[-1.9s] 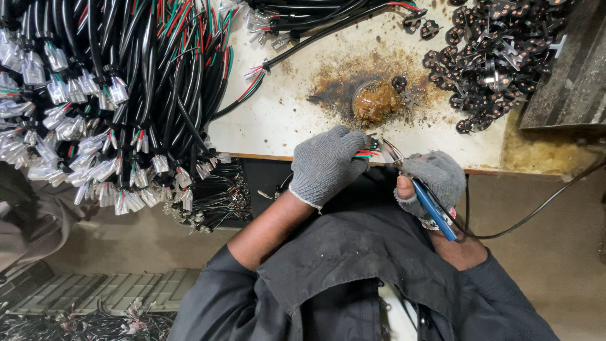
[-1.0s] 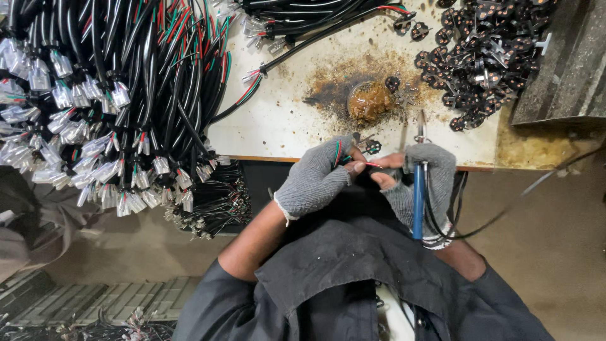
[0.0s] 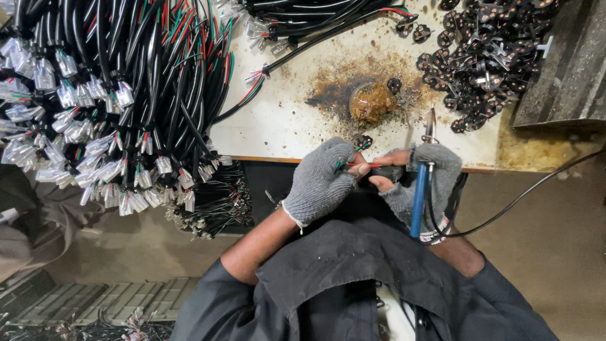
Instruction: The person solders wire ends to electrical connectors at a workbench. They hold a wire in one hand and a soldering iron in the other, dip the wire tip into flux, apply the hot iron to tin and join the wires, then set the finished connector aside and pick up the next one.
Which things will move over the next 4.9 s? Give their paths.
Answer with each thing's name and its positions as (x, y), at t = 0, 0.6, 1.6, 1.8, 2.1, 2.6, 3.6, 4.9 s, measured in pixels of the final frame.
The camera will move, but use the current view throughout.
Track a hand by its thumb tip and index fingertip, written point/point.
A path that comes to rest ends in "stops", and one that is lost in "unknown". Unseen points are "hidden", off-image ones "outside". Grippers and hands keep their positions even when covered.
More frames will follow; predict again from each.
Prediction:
blue-handled soldering iron: (423, 172) (432, 168) (419, 150) (418, 156) (411, 170) (409, 170) (403, 165) (398, 171)
bunch of black cables with red and green wires: (343, 165) (327, 150) (318, 108) (309, 132) (329, 160) (346, 165) (354, 146) (346, 155)
left hand: (369, 170)/(359, 167) (346, 145)/(335, 147) (339, 111)/(330, 112) (333, 140)/(326, 139) (350, 172)/(345, 172) (363, 178)/(359, 177) (368, 159)/(357, 142) (357, 152)/(349, 149)
right hand: (372, 178)/(385, 168) (384, 160)/(408, 151) (382, 140)/(410, 131) (377, 146)/(390, 139) (361, 167)/(379, 143) (369, 164)/(376, 151) (369, 158)/(376, 140) (368, 175)/(376, 152)

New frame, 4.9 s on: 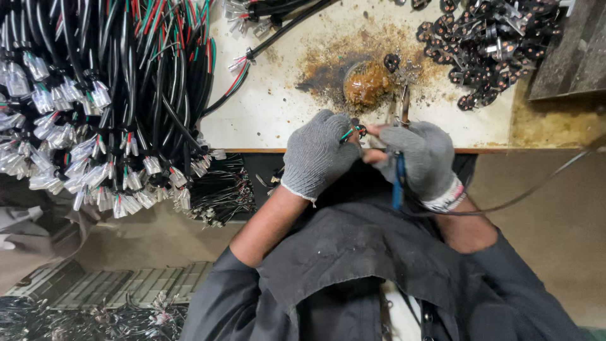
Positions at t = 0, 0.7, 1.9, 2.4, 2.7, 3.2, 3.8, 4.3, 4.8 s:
blue-handled soldering iron: (401, 153) (402, 179) (401, 179) (403, 178) (438, 166) (440, 153) (405, 145) (432, 148) (378, 176)
bunch of black cables with red and green wires: (345, 139) (347, 141) (349, 141) (348, 138) (349, 136) (348, 135) (349, 137) (318, 145) (251, 145)
left hand: (357, 135)/(347, 132) (357, 141)/(349, 134) (358, 142)/(352, 131) (360, 138)/(353, 130) (360, 137)/(353, 129) (361, 136)/(351, 130) (359, 138)/(352, 133) (340, 148)/(331, 144) (177, 96)/(188, 89)
right hand: (368, 160)/(376, 134) (383, 174)/(383, 160) (384, 176)/(381, 165) (387, 171)/(389, 159) (414, 148)/(421, 135) (414, 150)/(431, 122) (371, 138)/(372, 126) (373, 162)/(405, 133) (351, 221)/(348, 168)

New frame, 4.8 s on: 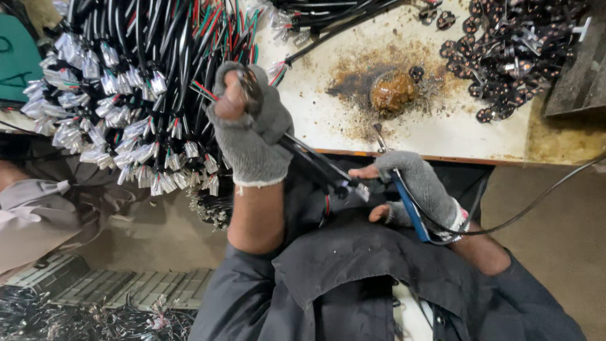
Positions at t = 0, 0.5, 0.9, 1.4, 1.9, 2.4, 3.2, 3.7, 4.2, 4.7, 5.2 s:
blue-handled soldering iron: (398, 180) (404, 179) (406, 187) (412, 187) (406, 183) (406, 184) (422, 185) (401, 176) (399, 176) (398, 172) (423, 188)
bunch of black cables with red and green wires: (284, 139) (272, 126) (285, 130) (286, 128) (290, 133) (293, 137) (296, 123) (310, 121) (331, 131) (327, 130) (314, 132)
left hand: (227, 89)/(236, 85) (183, 86)/(205, 93) (210, 98)/(222, 104) (214, 92)/(229, 93) (229, 94)/(232, 95) (228, 93)/(241, 105) (230, 75)/(241, 98) (245, 70)/(255, 98) (310, 90)/(309, 105) (308, 93)/(306, 103) (276, 83)/(281, 94)
right hand: (369, 222)/(370, 171) (363, 199)/(382, 174) (369, 193)/(382, 183) (378, 176)/(383, 171) (377, 178)/(381, 168) (365, 191)/(384, 175) (372, 176)/(392, 161) (368, 158)/(382, 162) (380, 165)/(381, 165) (367, 162)/(372, 160) (366, 187)/(393, 164)

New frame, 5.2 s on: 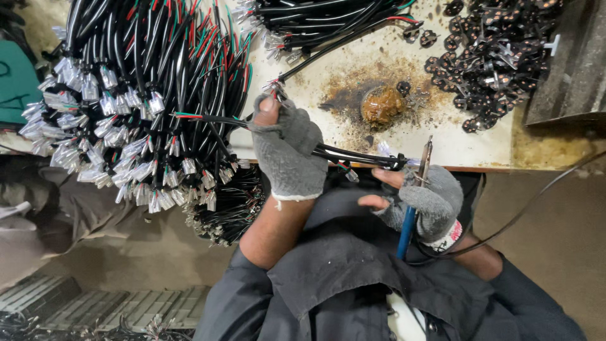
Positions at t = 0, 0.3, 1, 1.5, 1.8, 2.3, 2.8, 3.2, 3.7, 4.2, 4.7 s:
blue-handled soldering iron: (415, 197) (396, 194) (391, 194) (417, 205) (439, 174) (425, 173) (417, 173) (421, 183) (428, 178) (449, 181) (420, 190)
bunch of black cables with red and green wires: (308, 146) (308, 144) (312, 147) (304, 147) (294, 152) (293, 154) (292, 154) (287, 157) (293, 161) (280, 163) (334, 182)
left hand: (270, 101)/(276, 111) (272, 100)/(277, 111) (281, 104)/(286, 115) (265, 105)/(272, 117) (243, 107)/(255, 120) (255, 119)/(265, 123) (238, 113)/(257, 124) (241, 112)/(248, 117) (247, 115)/(256, 121) (239, 124)/(266, 126) (345, 199)/(361, 196)
right hand: (360, 197)/(385, 175) (358, 183)/(371, 183) (367, 182)/(367, 179) (384, 183)/(390, 185) (392, 182)/(412, 160) (381, 181)/(416, 152) (382, 172)/(401, 150) (387, 183)/(408, 170) (381, 187)/(395, 164) (392, 188)/(406, 160) (365, 202)/(370, 172)

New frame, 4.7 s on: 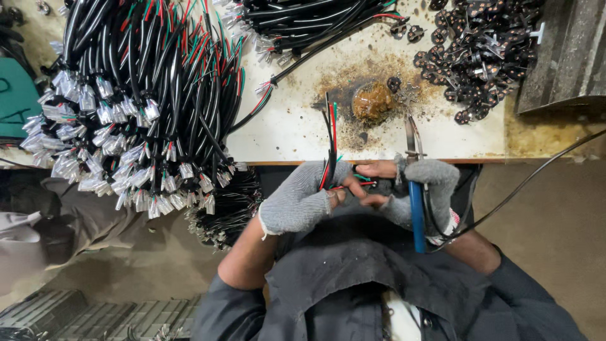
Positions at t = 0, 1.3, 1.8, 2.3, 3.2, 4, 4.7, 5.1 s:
blue-handled soldering iron: (415, 184) (435, 173) (441, 169) (427, 155) (425, 158) (491, 137) (449, 149) (419, 147)
bunch of black cables with red and green wires: (329, 180) (351, 171) (358, 174) (355, 172) (348, 166) (316, 146) (322, 141) (323, 122)
small round black connector: (462, 117) (462, 117) (462, 117) (462, 117) (462, 117) (461, 119) (401, 135) (396, 134)
left hand: (341, 196)/(356, 193) (356, 179)/(368, 151) (366, 180)/(374, 175) (373, 184)/(372, 179) (366, 168)/(365, 167) (334, 146)/(328, 145) (340, 142)/(334, 140) (344, 123)/(337, 123)
right hand: (361, 198)/(364, 169) (385, 174)/(405, 159) (393, 169)/(406, 156) (384, 166)/(388, 156) (378, 165)/(396, 153) (461, 119)/(471, 120) (405, 145)/(437, 131) (400, 138)/(406, 135)

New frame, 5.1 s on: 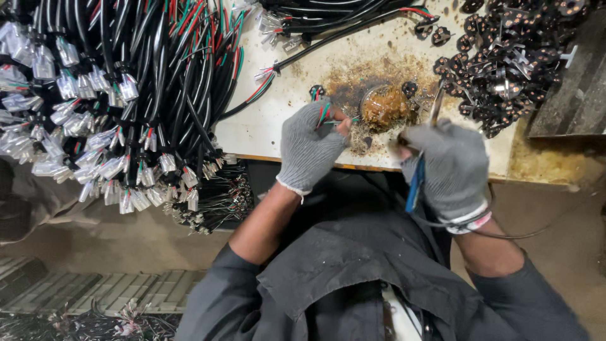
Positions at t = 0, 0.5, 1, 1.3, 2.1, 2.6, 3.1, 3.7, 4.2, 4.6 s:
blue-handled soldering iron: (423, 156) (418, 178) (420, 172) (420, 171) (420, 205) (418, 204) (410, 207) stops
bunch of black cables with red and green wires: (326, 117) (335, 106) (303, 148) (338, 160) (355, 167) (355, 165) (357, 165) stops
small round black connector: (402, 140) (397, 143) (392, 152) (374, 156) stops
left hand: (348, 122)/(341, 120) (356, 113)/(349, 109) (325, 156)/(319, 155) (358, 166)/(350, 165) (367, 171)/(361, 159) (365, 173)/(361, 159) (371, 172)/(361, 158) (366, 172)/(366, 152) (372, 170)/(362, 158) (368, 168)/(365, 153)
right hand: (405, 144)/(412, 143) (398, 161)/(400, 159) (388, 158)/(398, 154) (374, 184)/(397, 158) (398, 204)/(402, 190) (397, 197)/(397, 184) (393, 199)/(388, 188) (398, 198)/(397, 185) (390, 204)/(384, 190) (392, 195)/(392, 188)

